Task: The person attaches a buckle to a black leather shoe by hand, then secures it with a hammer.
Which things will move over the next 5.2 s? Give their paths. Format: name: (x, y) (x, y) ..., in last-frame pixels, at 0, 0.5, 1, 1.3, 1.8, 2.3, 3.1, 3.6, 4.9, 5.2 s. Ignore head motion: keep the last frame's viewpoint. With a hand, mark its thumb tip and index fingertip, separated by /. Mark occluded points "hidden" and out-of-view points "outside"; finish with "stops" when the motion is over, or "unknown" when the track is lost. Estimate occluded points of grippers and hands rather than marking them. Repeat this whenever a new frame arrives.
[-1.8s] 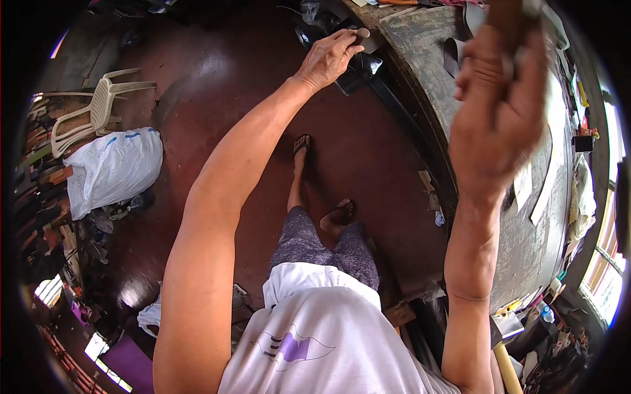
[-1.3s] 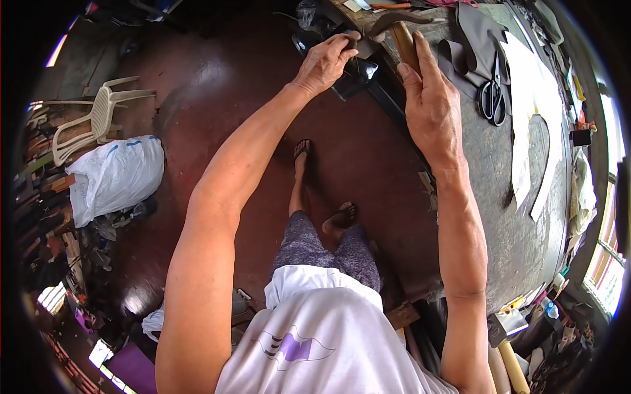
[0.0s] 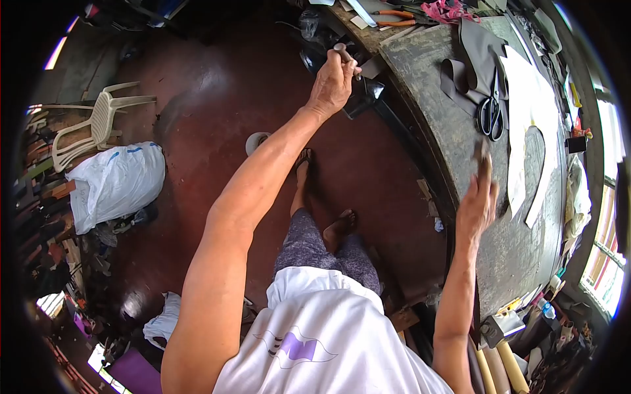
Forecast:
wooden-handled hammer: (482, 165) (480, 199) (480, 199) (480, 199) (480, 199) (483, 198) (451, 102) (484, 189) stops
black leather shoe: (359, 93) (359, 93) (352, 91) (352, 93) (354, 87) (362, 91) (362, 91) (362, 89) (319, 167) (352, 209)
metal rod punch: (343, 52) (336, 52) (334, 50) (335, 50) (353, 62) (360, 65) (364, 67) (332, 58) (278, 146) (369, 144)
left hand: (354, 61)/(347, 54) (346, 56)/(342, 57) (344, 54)/(342, 55) (346, 54)/(344, 54) (357, 68)/(357, 66) (367, 74)/(363, 69) (365, 73)/(362, 67) (344, 60)/(344, 63) (279, 139)/(301, 156) (380, 170)/(374, 166)
right hand: (474, 182)/(488, 160) (344, 100)/(352, 71) (360, 87)/(374, 77) (361, 82)/(377, 83) (377, 87)/(385, 80) (479, 211)/(487, 207) (451, 133)/(465, 99) (380, 109)/(403, 98) (376, 168)/(356, 114) (416, 219)/(402, 154)

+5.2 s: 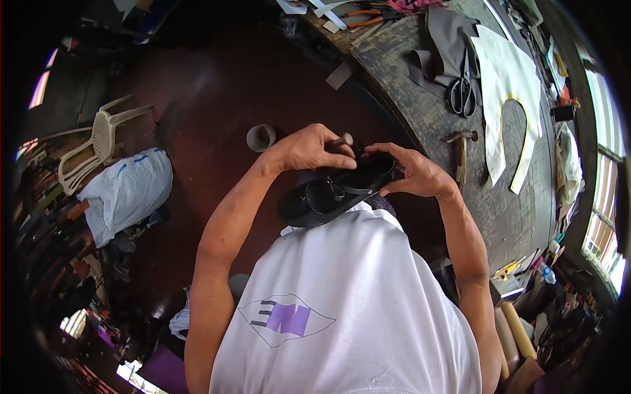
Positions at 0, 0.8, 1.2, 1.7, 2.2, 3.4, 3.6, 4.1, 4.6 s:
black leather shoe: (333, 192) (463, 240) (479, 245) (492, 231) (497, 232) (501, 232) (500, 231) (500, 234) (506, 241)
metal rod punch: (341, 143) (484, 222) (497, 228) (510, 213) (511, 212) (517, 215) stops
left hand: (350, 162)/(348, 158) (481, 232)/(476, 232) (495, 236)/(492, 236) (508, 222)/(504, 222) (510, 220)/(507, 221) (515, 222)/(512, 223) stops
right hand: (383, 195)/(366, 148) (485, 253)/(491, 239) (512, 254)/(512, 253) (532, 232)/(533, 231) (538, 229)/(538, 229) (530, 239)/(532, 236) (527, 244)/(528, 242) (523, 237)/(524, 238) (523, 237)/(528, 233)

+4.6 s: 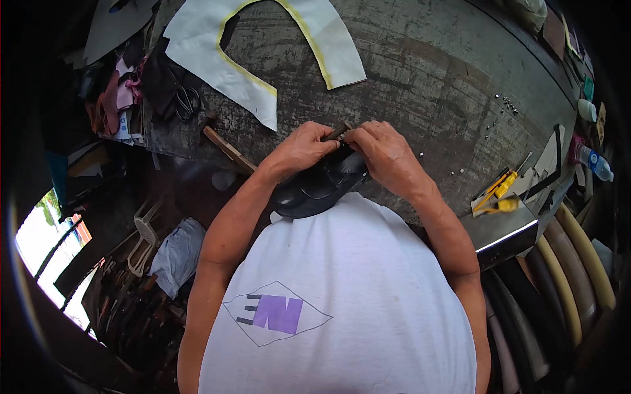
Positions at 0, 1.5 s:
metal rod punch: (335, 133) (351, 142)
left hand: (336, 146)/(335, 151) (347, 156)/(340, 163)
right hand: (361, 153)/(353, 142) (364, 164)/(362, 155)

